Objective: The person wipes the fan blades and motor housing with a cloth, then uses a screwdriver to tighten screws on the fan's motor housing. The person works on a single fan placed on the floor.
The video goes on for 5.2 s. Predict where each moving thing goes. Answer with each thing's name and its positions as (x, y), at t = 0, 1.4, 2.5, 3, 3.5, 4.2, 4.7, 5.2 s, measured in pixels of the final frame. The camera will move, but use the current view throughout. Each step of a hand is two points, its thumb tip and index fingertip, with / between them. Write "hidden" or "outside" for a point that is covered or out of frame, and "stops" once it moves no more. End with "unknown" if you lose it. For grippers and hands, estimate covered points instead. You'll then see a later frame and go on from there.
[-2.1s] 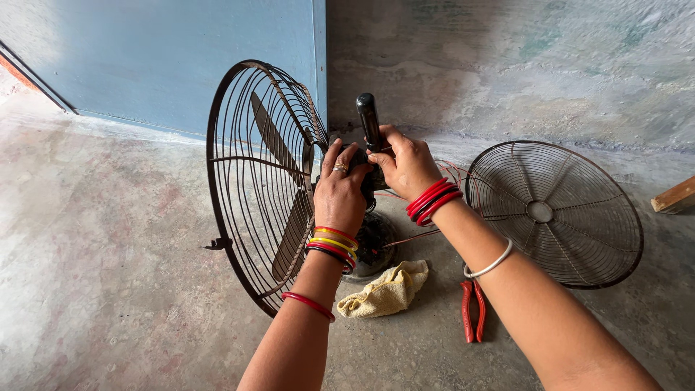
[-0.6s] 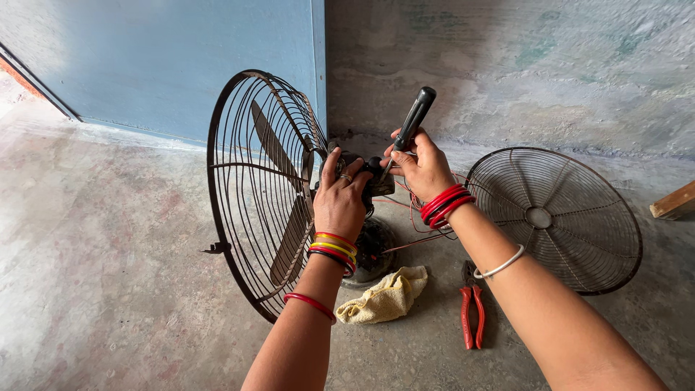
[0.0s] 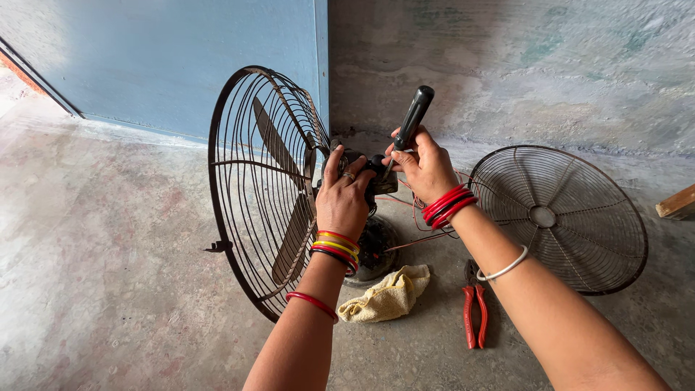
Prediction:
black-handled screwdriver: (406, 133) (397, 139) (376, 137) stops
left hand: (357, 188)/(371, 176) (355, 190)/(369, 175) (388, 124)/(375, 96) (391, 125)/(372, 106) (379, 130)/(366, 112) (376, 133)/(364, 113) (380, 137)/(370, 118) (380, 138)/(368, 124)
right hand: (393, 149)/(393, 136) (388, 155)/(388, 141) (386, 156)/(385, 145) (380, 154)/(383, 144) (378, 156)/(380, 146) (377, 155)/(380, 149) (376, 160)/(380, 151) (373, 162)/(378, 149)

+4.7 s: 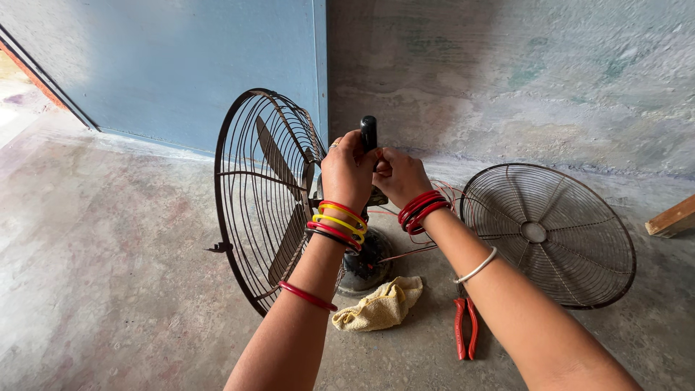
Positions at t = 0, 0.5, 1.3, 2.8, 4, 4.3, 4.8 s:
black-handled screwdriver: (369, 148) (368, 149) (366, 150) (371, 162) (390, 159) (393, 161) (388, 166)
left hand: (374, 151)/(365, 134) (373, 152)/(363, 139) (378, 150)/(360, 146) (375, 168)/(369, 154) (356, 179)/(343, 152) (366, 200)/(330, 149) (379, 187)/(383, 154)
right hand: (371, 173)/(375, 165) (368, 174)/(373, 163) (372, 172)/(375, 166) (371, 185)/(371, 175) (383, 179)/(383, 170) stops

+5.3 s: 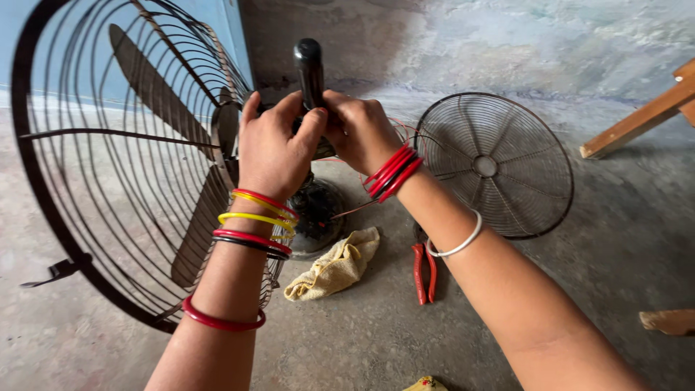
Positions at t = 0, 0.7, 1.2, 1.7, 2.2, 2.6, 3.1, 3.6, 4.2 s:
black-handled screwdriver: (314, 96) (308, 90) (304, 93) (308, 94) (301, 83) (301, 83) (304, 89) (291, 92) (293, 95)
left hand: (318, 110)/(315, 104) (327, 98)/(314, 104) (317, 106)/(304, 109) (321, 107)/(308, 110) (311, 94)/(297, 101) (313, 96)/(300, 101) (324, 102)/(299, 106) (309, 107)/(296, 95) (305, 111)/(301, 100)
right hand: (322, 119)/(316, 104) (324, 112)/(317, 99) (321, 118)/(318, 107) (319, 124)/(322, 117) (316, 133)/(318, 121) (319, 129)/(313, 113) (319, 132)/(315, 120) (313, 128)/(312, 116) (312, 132)/(313, 122)

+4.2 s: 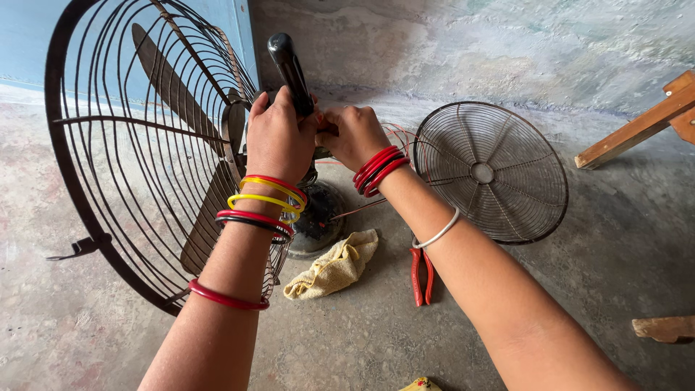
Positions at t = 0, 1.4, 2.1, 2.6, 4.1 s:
black-handled screwdriver: (301, 98) (299, 96) (300, 96) (315, 74) (411, 137)
black table fan: (237, 150) (237, 150) (237, 150) (237, 150) (349, 154)
left hand: (312, 113)/(308, 103) (309, 110)/(300, 104) (307, 113)/(302, 105) (313, 119)/(287, 89) (383, 135)/(390, 120)
right hand: (317, 134)/(318, 125) (314, 131)/(319, 122) (317, 134)/(309, 122) (326, 121)/(327, 117) (446, 189)/(432, 189)

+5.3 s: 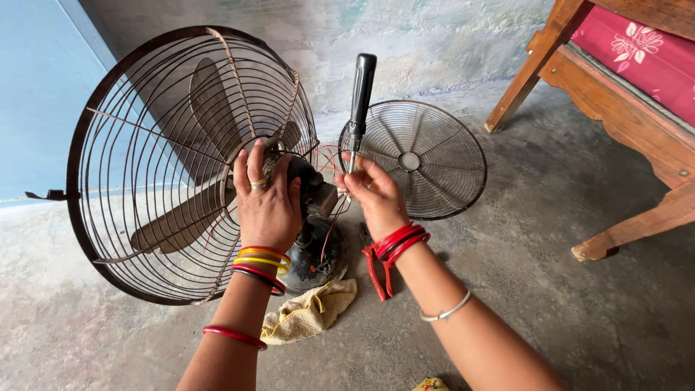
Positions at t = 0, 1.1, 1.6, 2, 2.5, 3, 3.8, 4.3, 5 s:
black-handled screwdriver: (358, 119) (355, 130) (346, 140) (344, 137) (334, 136) (332, 138) (342, 140) (329, 139) hidden
left hand: (295, 181)/(288, 156) (331, 213)/(296, 161) (324, 221)/(299, 166) (323, 221)/(298, 166) (321, 220)/(296, 166) (320, 223)/(293, 169) (321, 230)/(297, 172) (321, 230)/(298, 172) (335, 85)/(329, 89)
right hand: (350, 179)/(346, 164) (335, 151)/(336, 138) (330, 164)/(330, 150) (328, 163)/(329, 150) (319, 164)/(324, 147) (315, 165)/(321, 154) (325, 167)/(326, 161) (315, 170)/(318, 163) (317, 167)/(325, 162)

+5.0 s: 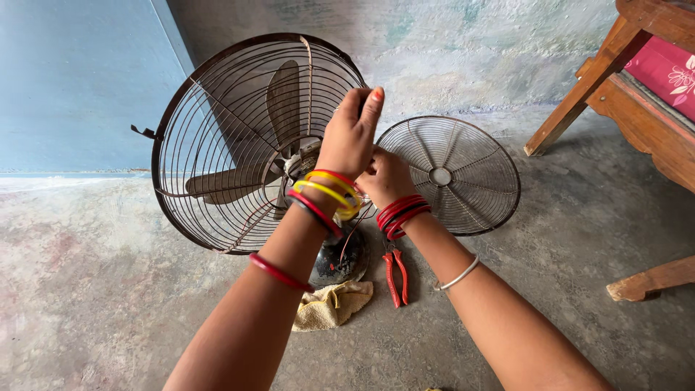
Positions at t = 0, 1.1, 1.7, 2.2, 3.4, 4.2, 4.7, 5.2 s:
black-handled screwdriver: hidden (355, 139) (359, 141) (357, 137) (398, 161) (409, 176) (394, 184) (374, 192)
black table fan: (298, 172) (286, 176) (292, 174) (292, 176) (291, 174) (292, 174) (290, 175) (281, 178)
left hand: (379, 94)/(374, 98) (326, 168)/(324, 154) (343, 207)/(336, 167) (353, 220)/(339, 166) (349, 218)/(339, 166) (352, 215)/(340, 169) (344, 190)/(342, 179) (345, 189)/(350, 176)
right hand: (354, 167)/(362, 164) (354, 158)/(359, 154) (354, 161)/(360, 160) (352, 164)/(360, 162) (385, 178)/(379, 174) (385, 182)/(366, 175) (382, 182)/(377, 179) (355, 188)/(354, 192)

